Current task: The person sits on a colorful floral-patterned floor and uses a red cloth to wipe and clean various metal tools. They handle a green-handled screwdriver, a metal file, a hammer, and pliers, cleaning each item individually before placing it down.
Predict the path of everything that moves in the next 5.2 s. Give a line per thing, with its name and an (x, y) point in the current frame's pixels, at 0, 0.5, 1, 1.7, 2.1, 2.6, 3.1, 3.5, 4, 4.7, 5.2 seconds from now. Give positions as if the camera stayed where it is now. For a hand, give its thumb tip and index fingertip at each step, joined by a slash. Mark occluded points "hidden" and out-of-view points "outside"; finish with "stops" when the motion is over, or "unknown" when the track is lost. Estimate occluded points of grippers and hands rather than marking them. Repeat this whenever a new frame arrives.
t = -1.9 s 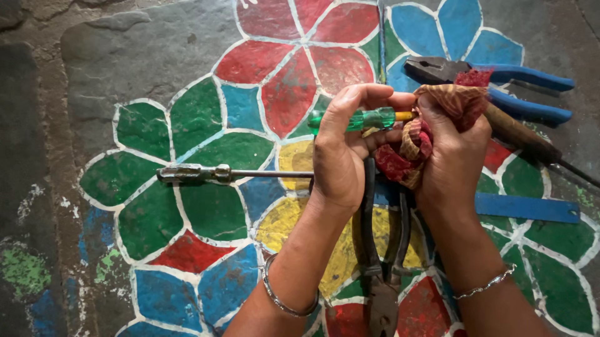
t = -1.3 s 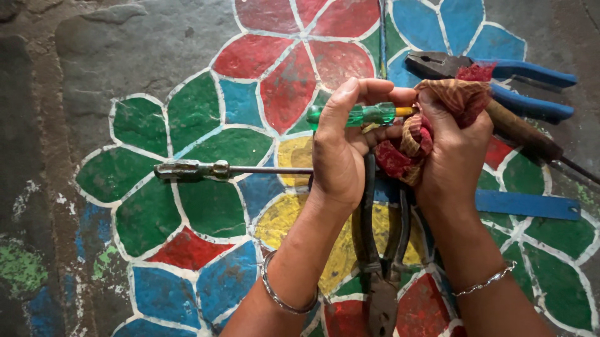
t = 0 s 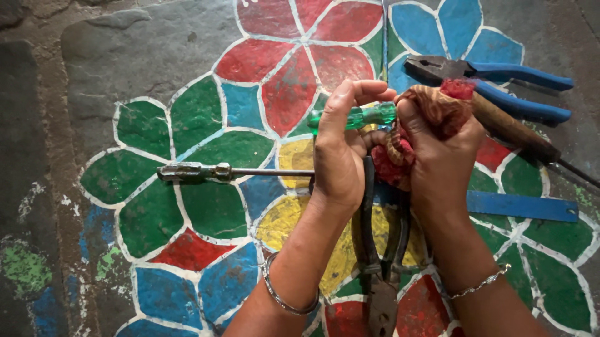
green-handled screwdriver: (380, 113) (377, 116) (376, 115) (372, 115) (365, 107) (369, 110) (385, 104) (385, 101) (387, 102) (388, 102) (395, 110)
red patterned cloth: (427, 114) (452, 115) (425, 116) (473, 116) (465, 117) (455, 115) (458, 123) (444, 124) (425, 136) (438, 126) (420, 139)
left hand: (339, 88)/(377, 87) (329, 90)/(373, 86) (328, 87)/(373, 87) (317, 87)/(365, 85) (298, 86)/(352, 84) (326, 84)/(376, 84) (374, 90)/(371, 88) (389, 103)/(374, 83) (398, 105)/(385, 81) (402, 106)/(393, 90) (399, 125)/(394, 93)
right hand: (404, 102)/(413, 100) (432, 92)/(445, 99) (396, 107)/(409, 96) (460, 88)/(469, 88) (495, 85)/(491, 84) (439, 92)/(430, 96) (478, 87)/(468, 94) (460, 87)/(455, 88) (430, 92)/(430, 90) (460, 91)/(456, 95) (429, 93)/(425, 98)

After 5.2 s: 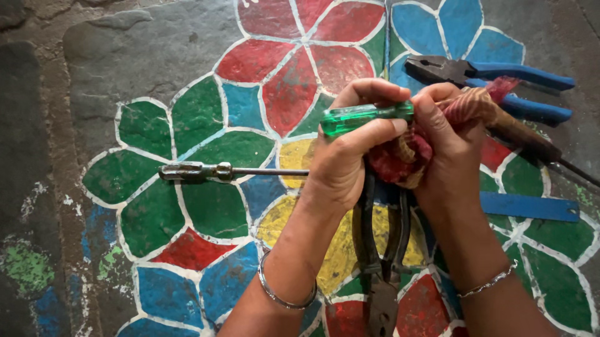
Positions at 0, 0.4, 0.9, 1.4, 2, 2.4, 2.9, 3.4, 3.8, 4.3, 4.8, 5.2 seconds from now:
green-handled screwdriver: (394, 112) (394, 108) (395, 102) (395, 104) (389, 102) (385, 98) (387, 100) (369, 102) stops
red patterned cloth: (419, 140) (421, 138) (453, 126) (454, 127) (459, 126) (480, 121) (478, 120) (416, 129) (423, 125) (417, 121) (430, 118) (424, 120)
left hand: (398, 126)/(393, 95) (399, 115)/(393, 94) (388, 98)/(383, 93) (386, 98)/(379, 91) (377, 94)/(371, 88) (374, 92)/(369, 88) (375, 92)/(370, 88) (384, 96)/(379, 90) (386, 98)/(379, 91) (387, 101)/(382, 95) stops
right hand: (427, 95)/(424, 100) (439, 95)/(433, 102) (478, 88)/(475, 97) (482, 87)/(476, 97) (485, 90)/(490, 92) (469, 96)/(477, 98) (458, 95)/(470, 97) (399, 113)/(406, 104) (396, 109)/(409, 102) (397, 107)/(402, 99) (406, 102)/(412, 111) (403, 103)/(407, 110)

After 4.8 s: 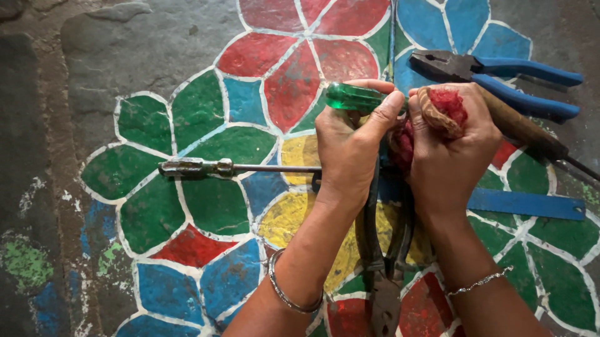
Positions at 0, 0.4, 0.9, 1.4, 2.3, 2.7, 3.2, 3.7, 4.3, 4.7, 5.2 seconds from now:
green-handled screwdriver: (377, 100) (375, 100) (375, 101) (378, 103) (376, 101) (358, 109) (380, 86) (363, 94) (364, 95) (336, 103) (338, 106)
red patterned cloth: (437, 114) (431, 116) (431, 116) (435, 112) (427, 118) (413, 129) (436, 105) (413, 122) (412, 123) (406, 126) (423, 118)
left hand: (396, 95)/(391, 89) (393, 95)/(390, 88) (394, 96)/(391, 89) (398, 97)/(393, 90) (399, 99)/(389, 95) (387, 87)/(373, 121) (400, 92)/(393, 91) (382, 90)/(370, 99) (387, 86)/(374, 101) (313, 88)/(321, 91) (318, 86)/(327, 90)
right hand: (412, 97)/(418, 107) (409, 98)/(413, 106) (407, 97)/(414, 109) (410, 97)/(415, 103) (413, 103)/(412, 101) (389, 111)/(400, 103) (398, 105)/(406, 102) (379, 109)/(399, 100) (381, 109)/(399, 99) (381, 115)/(396, 108) (396, 102)/(407, 111)

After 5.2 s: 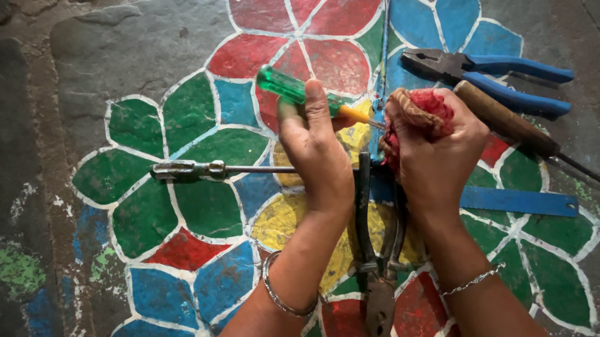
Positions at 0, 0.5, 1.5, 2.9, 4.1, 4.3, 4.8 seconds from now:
green-handled screwdriver: (330, 106) (312, 94) (360, 70) stops
red patterned cloth: (417, 116) (414, 119) (387, 114) (441, 99) (446, 106) (446, 102) (439, 102)
blue-handled screwdriver: (383, 64) (383, 64) (376, 61) (414, 73) (430, 72) (431, 67) (414, 74)
left hand: (310, 85)/(320, 89) (329, 86)/(320, 73) (354, 118)/(362, 90) (397, 114)/(404, 74) (426, 122)/(411, 81) (422, 117)/(405, 89) (402, 99)/(402, 79)
right hand: (389, 100)/(401, 109) (388, 101)/(398, 109) (362, 121)/(377, 96) (413, 97)/(426, 67) (446, 90)/(426, 72) (436, 86)/(425, 69) (422, 102)/(418, 66)

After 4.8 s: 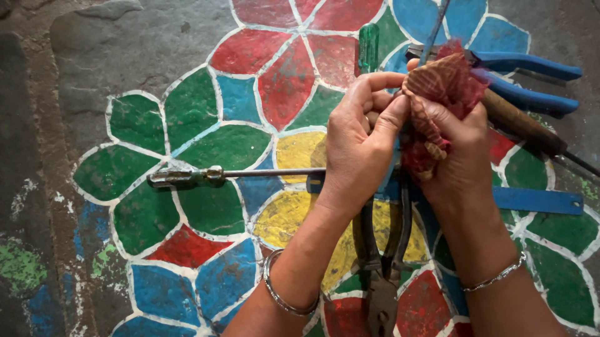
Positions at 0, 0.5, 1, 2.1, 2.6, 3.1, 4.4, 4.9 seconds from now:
red patterned cloth: (442, 101) (441, 105) (442, 104) (449, 106) (441, 104) (430, 110) (393, 142) (405, 134)
blue-handled screwdriver: (418, 73) (417, 77) (420, 73) (427, 63) (433, 65) (416, 73) (382, 99) (386, 96)
left hand: (406, 98)/(406, 78) (399, 95)/(408, 78) (406, 95)/(411, 88) (403, 88)/(419, 70) (406, 97)/(424, 69) (394, 107)/(409, 75) (373, 96)/(386, 73) (378, 99)/(390, 71)
right hand: (425, 101)/(422, 66) (420, 99)/(425, 64) (420, 97)/(420, 65) (419, 100)/(426, 87) (428, 97)/(441, 86) (416, 108)/(426, 88) (376, 141)/(386, 122) (379, 124)/(391, 115)

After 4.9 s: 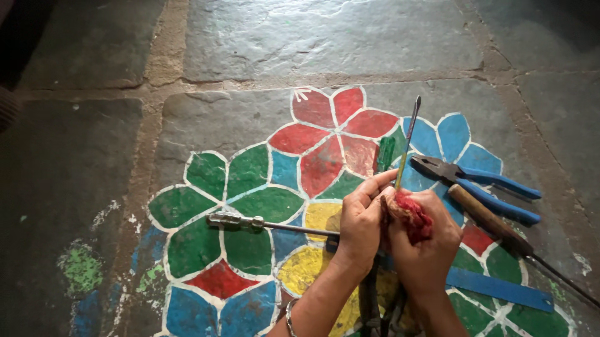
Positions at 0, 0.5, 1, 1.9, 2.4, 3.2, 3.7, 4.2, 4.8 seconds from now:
red patterned cloth: (410, 215) (413, 210) (424, 208) (416, 214) (439, 210) (459, 209) (458, 204) (466, 212) (440, 205)
blue-handled screwdriver: (397, 187) (400, 184) (408, 179) (397, 181) (406, 187) (434, 214) (434, 217) (440, 227) (415, 194)
left hand: (391, 188)/(401, 171) (392, 191)/(401, 171) (396, 201)/(406, 173) (395, 186)/(401, 175) (404, 193)/(415, 186) (427, 220)/(433, 218) (433, 228)/(425, 222) (438, 236)/(437, 239) (415, 199)/(414, 199)
right hand: (392, 205)/(401, 201) (401, 202)/(405, 198) (410, 196)/(414, 195) (399, 208)/(404, 196) (416, 198)/(422, 194) (472, 185)/(448, 188) (450, 190)/(439, 193) (483, 198)/(457, 196) (431, 193)/(429, 186)

